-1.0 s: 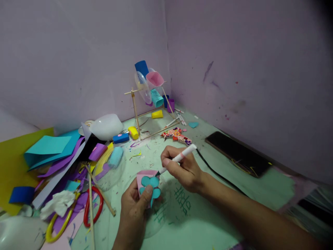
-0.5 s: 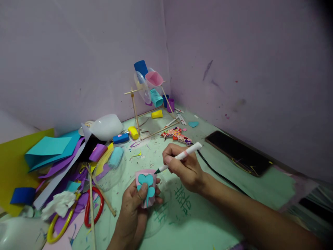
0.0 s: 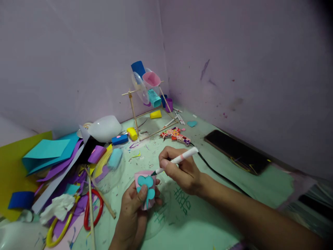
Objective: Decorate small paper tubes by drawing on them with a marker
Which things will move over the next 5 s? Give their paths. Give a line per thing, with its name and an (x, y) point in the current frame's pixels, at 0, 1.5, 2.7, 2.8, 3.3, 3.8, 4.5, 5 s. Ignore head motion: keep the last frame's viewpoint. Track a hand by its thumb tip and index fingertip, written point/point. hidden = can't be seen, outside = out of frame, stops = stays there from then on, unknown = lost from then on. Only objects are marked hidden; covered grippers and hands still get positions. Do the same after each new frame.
pink paper tube with teal flower: (146, 188) (144, 188) (152, 200) (151, 201) (150, 197) stops
white marker pen: (176, 160) (162, 174) (163, 186) (162, 186) (169, 164) (167, 173) (164, 175) (164, 171)
left hand: (150, 184)/(153, 179) (148, 185)/(148, 176) (151, 194)/(154, 202) (149, 193)/(149, 204) (146, 192)/(142, 202) (144, 194)/(144, 202) (143, 193)/(145, 202) (145, 192)/(146, 198)
right hand: (162, 163)/(164, 170) (148, 191)/(147, 172) (157, 202)/(152, 188) (155, 200)/(151, 186) (155, 171)/(153, 181) (152, 181)/(150, 190) (149, 185)/(148, 192) (150, 178)/(151, 187)

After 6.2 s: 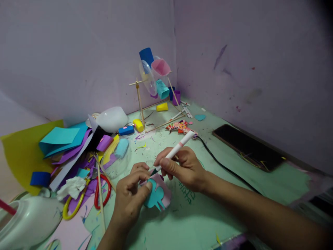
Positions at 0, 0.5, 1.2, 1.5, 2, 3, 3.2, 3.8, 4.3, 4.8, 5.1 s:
white marker pen: (172, 153) (171, 158) (171, 159) (172, 159) (171, 165) (170, 160) (171, 159) (176, 154) (174, 157) (172, 163) (171, 166)
right hand: (159, 162)/(156, 170) (158, 169)/(155, 175) (157, 169)/(156, 175) (158, 170)/(156, 176) (157, 179)/(156, 185) (157, 173)/(158, 180) (158, 171)/(157, 177) (161, 165)/(160, 172) (160, 168)/(158, 175) (158, 178)/(157, 185) (156, 181)/(156, 186)

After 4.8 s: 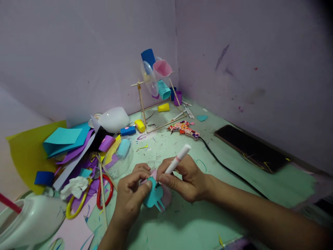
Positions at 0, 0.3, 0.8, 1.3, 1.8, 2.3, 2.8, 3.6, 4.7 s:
right hand: (160, 178)/(159, 185) (158, 182)/(158, 187) (158, 182)/(159, 187) (158, 183)/(158, 187) (160, 175)/(159, 181) (162, 170)/(161, 177) (158, 176)/(161, 184) (156, 179)/(159, 186) (158, 177)/(158, 182)

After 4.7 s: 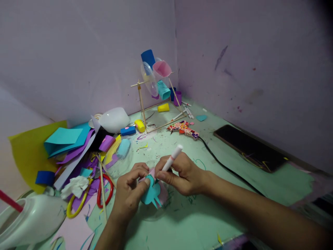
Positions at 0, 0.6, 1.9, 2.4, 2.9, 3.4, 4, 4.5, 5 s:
pink paper tube with teal flower: (155, 188) (154, 186) (148, 173) (151, 168) (150, 171) (149, 174) (147, 177) stops
white marker pen: (169, 162) (170, 161) (166, 161) (171, 156) (171, 160) (171, 161) (182, 142) (168, 166) (168, 168)
left hand: (150, 178)/(150, 185) (147, 176)/(147, 180) (139, 173)/(141, 172) (141, 172)/(141, 167) (155, 179)/(155, 170) (152, 177)/(153, 177) (150, 177)/(151, 180) (151, 180)/(151, 184) (150, 181)/(150, 186)
right hand: (158, 176)/(158, 181) (158, 173)/(157, 177) (148, 175)/(159, 156) (151, 170)/(161, 154) (151, 174)/(160, 157) (150, 177)/(161, 160) (165, 145)/(161, 148) (155, 175)/(151, 179) (154, 177)/(152, 183)

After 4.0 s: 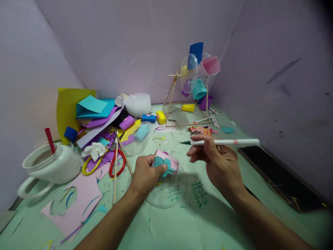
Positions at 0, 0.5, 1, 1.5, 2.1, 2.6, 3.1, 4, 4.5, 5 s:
white marker pen: (221, 142) (196, 161) (195, 163) (197, 159) (198, 156) (199, 152) (200, 153) (203, 152) (203, 152) (200, 154)
left hand: (170, 165)/(168, 168) (171, 168)/(169, 172) (169, 169)/(168, 174) (169, 170)/(172, 174) (172, 169)/(173, 172) (174, 170)/(174, 174) (173, 170)/(170, 176) (174, 168)/(174, 169) (172, 166)/(170, 165) (171, 164)/(169, 164)
right hand: (201, 140)/(190, 142) (179, 165)/(175, 168) (177, 166)/(173, 171) (179, 162)/(175, 165) (182, 158)/(179, 162) (183, 155)/(180, 162) (185, 156)/(181, 163) (188, 155)/(184, 161) (187, 155)/(184, 162) (186, 157)/(182, 163)

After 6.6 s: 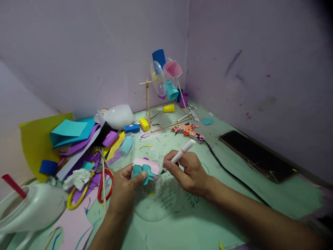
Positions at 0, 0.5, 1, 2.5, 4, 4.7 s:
pink paper tube with teal flower: (146, 170) (147, 177) (150, 184) (144, 171) (144, 174) (145, 174)
white marker pen: (178, 156) (168, 166) (166, 176) (179, 155) (179, 180) (178, 178)
left hand: (149, 171)/(149, 169) (150, 181)/(151, 179) (148, 193)/(152, 193) (152, 172)/(149, 168) (151, 175)/(146, 175) (151, 176)/(147, 175)
right hand: (165, 163)/(165, 171) (155, 184)/(157, 160) (155, 199)/(153, 175) (162, 156)/(163, 150) (156, 182)/(155, 189) (157, 180)/(158, 189)

